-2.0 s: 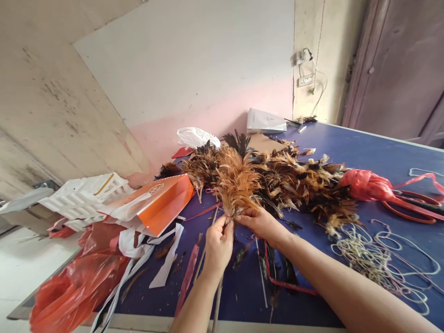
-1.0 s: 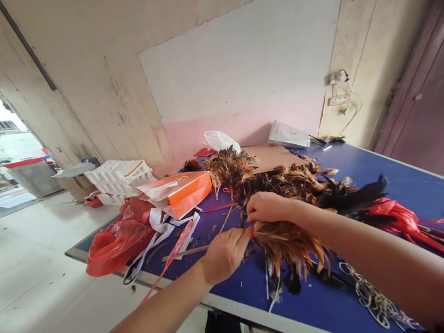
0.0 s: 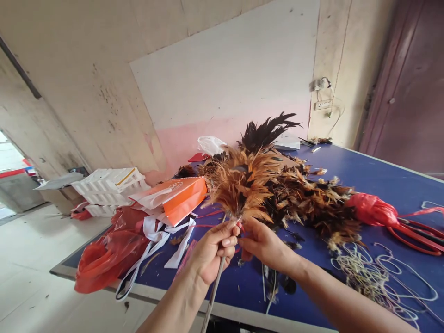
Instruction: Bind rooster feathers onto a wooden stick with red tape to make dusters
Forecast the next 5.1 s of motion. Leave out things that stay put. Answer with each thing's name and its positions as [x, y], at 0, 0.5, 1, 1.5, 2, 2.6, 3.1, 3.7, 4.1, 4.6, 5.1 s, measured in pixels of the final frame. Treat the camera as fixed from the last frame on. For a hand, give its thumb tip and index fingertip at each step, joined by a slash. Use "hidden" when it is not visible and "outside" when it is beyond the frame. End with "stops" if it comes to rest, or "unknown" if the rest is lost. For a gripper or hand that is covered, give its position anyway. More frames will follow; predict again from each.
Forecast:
rooster feather duster on wooden stick: [243, 188] [258, 193] [269, 194] [273, 188] [257, 202] [268, 188] [266, 193] [254, 189] [240, 185] [238, 187] [243, 190]
strip of red plastic tape: [239, 227] [241, 270] [259, 256] [263, 248] [260, 228] [213, 275] [208, 258] [261, 261] [281, 244] [278, 253] [259, 257]
left hand: [235, 226]/[235, 227] [245, 230]/[248, 228] [253, 228]/[253, 218] [259, 225]/[259, 220] [265, 235]/[268, 238] [264, 234]/[265, 236] [260, 232]/[261, 247] [252, 218]/[253, 223] [235, 211]/[236, 209] [235, 214]/[232, 213] [239, 216]/[240, 213]
right hand: [239, 238]/[236, 234] [247, 238]/[256, 256] [260, 222]/[256, 224] [263, 215]/[262, 221] [263, 221]/[270, 237] [261, 223]/[260, 231] [263, 226]/[262, 234] [263, 226]/[260, 223] [295, 250]/[298, 265] [298, 218]/[297, 221] unknown

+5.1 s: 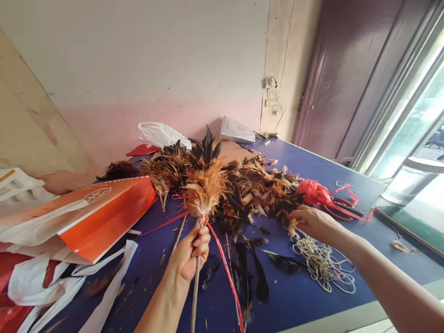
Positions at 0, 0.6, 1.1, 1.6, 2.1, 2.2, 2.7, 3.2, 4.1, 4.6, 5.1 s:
rooster feather duster on wooden stick: [205, 191] [206, 192] [210, 195] [209, 194] [211, 196] [212, 196] [217, 195] [216, 194] [199, 192] [262, 192] [270, 218]
strip of red plastic tape: [229, 273] [231, 270] [231, 267] [232, 270] [233, 276] [234, 275] [236, 275] [236, 274] [243, 292] [241, 246] [237, 273]
small tuft of brown feathers: hidden [247, 217] [230, 205] [225, 204] [212, 216] [213, 213] [217, 208] [215, 207] hidden hidden hidden
left hand: [202, 226]/[202, 222] [202, 225]/[206, 223] [207, 223]/[209, 226] [208, 223]/[209, 226] [209, 223]/[209, 230] [210, 224]/[211, 231] [214, 224]/[217, 234] [214, 226]/[215, 233] [202, 221]/[203, 229] [227, 244]/[236, 241] [225, 257]/[230, 246]

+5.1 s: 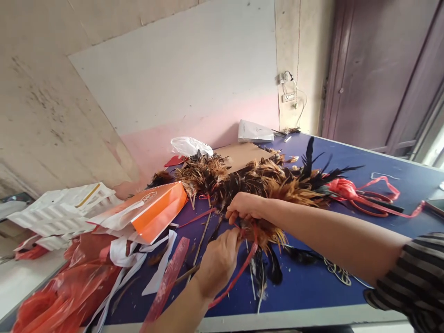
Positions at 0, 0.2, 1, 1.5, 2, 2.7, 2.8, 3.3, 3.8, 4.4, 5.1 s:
rooster feather duster on wooden stick: [277, 211] [274, 221] [238, 186] [239, 187] [227, 188] [230, 190] [231, 190] [230, 191] [231, 192] [234, 192] [235, 192]
strip of red plastic tape: [250, 255] [249, 246] [250, 237] [271, 251] [270, 246] [266, 246] [267, 246] [266, 246] [266, 246] [265, 256] [265, 255]
small tuft of brown feathers: hidden hidden hidden hidden hidden [276, 181] [275, 178] [272, 201] [271, 193] [234, 205] [234, 206]
left hand: [238, 241]/[243, 233] [244, 244]/[249, 240] [233, 215]/[231, 219] [236, 213]/[236, 217] [225, 217]/[225, 217] [227, 217]/[229, 218] [228, 217]/[229, 218] [228, 217]/[229, 219] [229, 217]/[230, 219] [233, 218]/[234, 220] [233, 217]/[235, 224]
right hand: [227, 211]/[230, 220] [222, 198]/[220, 205] [240, 213]/[243, 222] [241, 213]/[242, 223] [287, 191]/[282, 191] [285, 168]/[285, 172] [282, 169]/[284, 173] [282, 201]/[285, 204] [276, 199]/[279, 204] [236, 211]/[240, 218] [233, 215]/[238, 220]

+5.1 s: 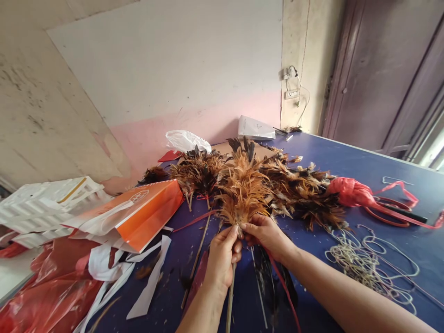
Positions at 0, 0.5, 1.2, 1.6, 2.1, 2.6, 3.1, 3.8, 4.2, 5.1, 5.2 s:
rooster feather duster on wooden stick: [241, 195] [235, 194] [275, 202] [284, 229] [286, 240] [241, 190] [239, 194] [218, 192] [219, 194] [224, 195] [224, 195]
strip of red plastic tape: [280, 276] [293, 296] [307, 310] [318, 270] [250, 227] [253, 232] [247, 238] [260, 244] [264, 256] stops
left hand: [239, 226]/[242, 233] [234, 223]/[235, 231] [250, 240]/[258, 240] [244, 247]/[252, 240] [244, 255]/[253, 255] [235, 235]/[236, 236] [238, 236]/[237, 240] [216, 232]/[213, 234] [218, 233]/[214, 238] [224, 235]/[220, 237] [225, 235]/[220, 237]
right hand: [240, 224]/[244, 228] [240, 234]/[247, 246] [251, 240]/[261, 256] [238, 202]/[244, 216] [235, 189]/[233, 199] [263, 230]/[256, 220] [253, 241]/[252, 255] [299, 217]/[298, 224] [299, 200]/[295, 199] [294, 219]/[301, 222] [294, 217]/[299, 219]

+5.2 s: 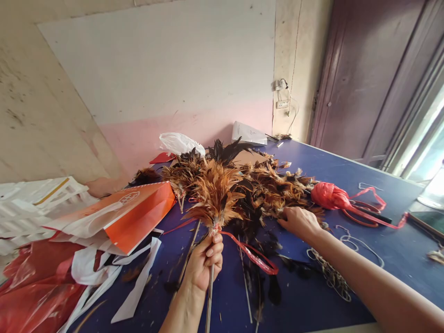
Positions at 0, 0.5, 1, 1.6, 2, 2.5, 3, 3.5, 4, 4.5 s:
rooster feather duster on wooden stick: [216, 197] [216, 198] [218, 195] [219, 197] [223, 196] [227, 195] [227, 197] [226, 197] [228, 196] [230, 198]
strip of red plastic tape: [254, 256] [254, 255] [259, 266] [260, 270] [263, 273] [261, 277] [263, 269] stops
small tuft of brown feathers: [277, 212] [269, 195] [227, 213] [227, 211] [228, 211] [227, 213] hidden hidden hidden hidden
left hand: [215, 235]/[211, 237] [215, 236]/[212, 236] [215, 235]/[217, 233] [218, 234]/[221, 232] [222, 233]/[223, 233] [224, 234]/[225, 235] [224, 234]/[226, 235] [225, 233]/[228, 240] [226, 235]/[228, 238] [225, 239]/[226, 240]
right hand: [281, 219]/[286, 220] [272, 208]/[274, 210] [227, 229]/[230, 234] [228, 228]/[231, 232] [228, 229]/[230, 235] [226, 231]/[229, 230] [227, 230]/[230, 236] [228, 228]/[229, 225] [230, 228]/[235, 231] [233, 229]/[238, 232]

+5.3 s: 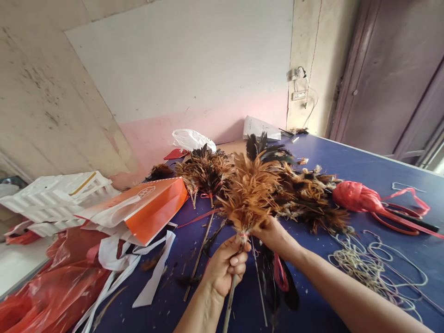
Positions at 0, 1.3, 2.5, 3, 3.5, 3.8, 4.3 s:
rooster feather duster on wooden stick: [250, 196] [255, 189] [292, 171] [274, 176] [249, 179] [246, 180] [235, 179]
strip of red plastic tape: [280, 273] [284, 284] [283, 247] [281, 260] [277, 263] [285, 262] [277, 223]
left hand: [241, 241]/[242, 242] [247, 230]/[248, 231] unknown
right hand: [245, 225]/[247, 230] [251, 234]/[256, 249] [274, 198]/[273, 208] [262, 208]/[262, 225] [254, 217]/[246, 220] [254, 219]/[248, 223] [290, 190]/[288, 193]

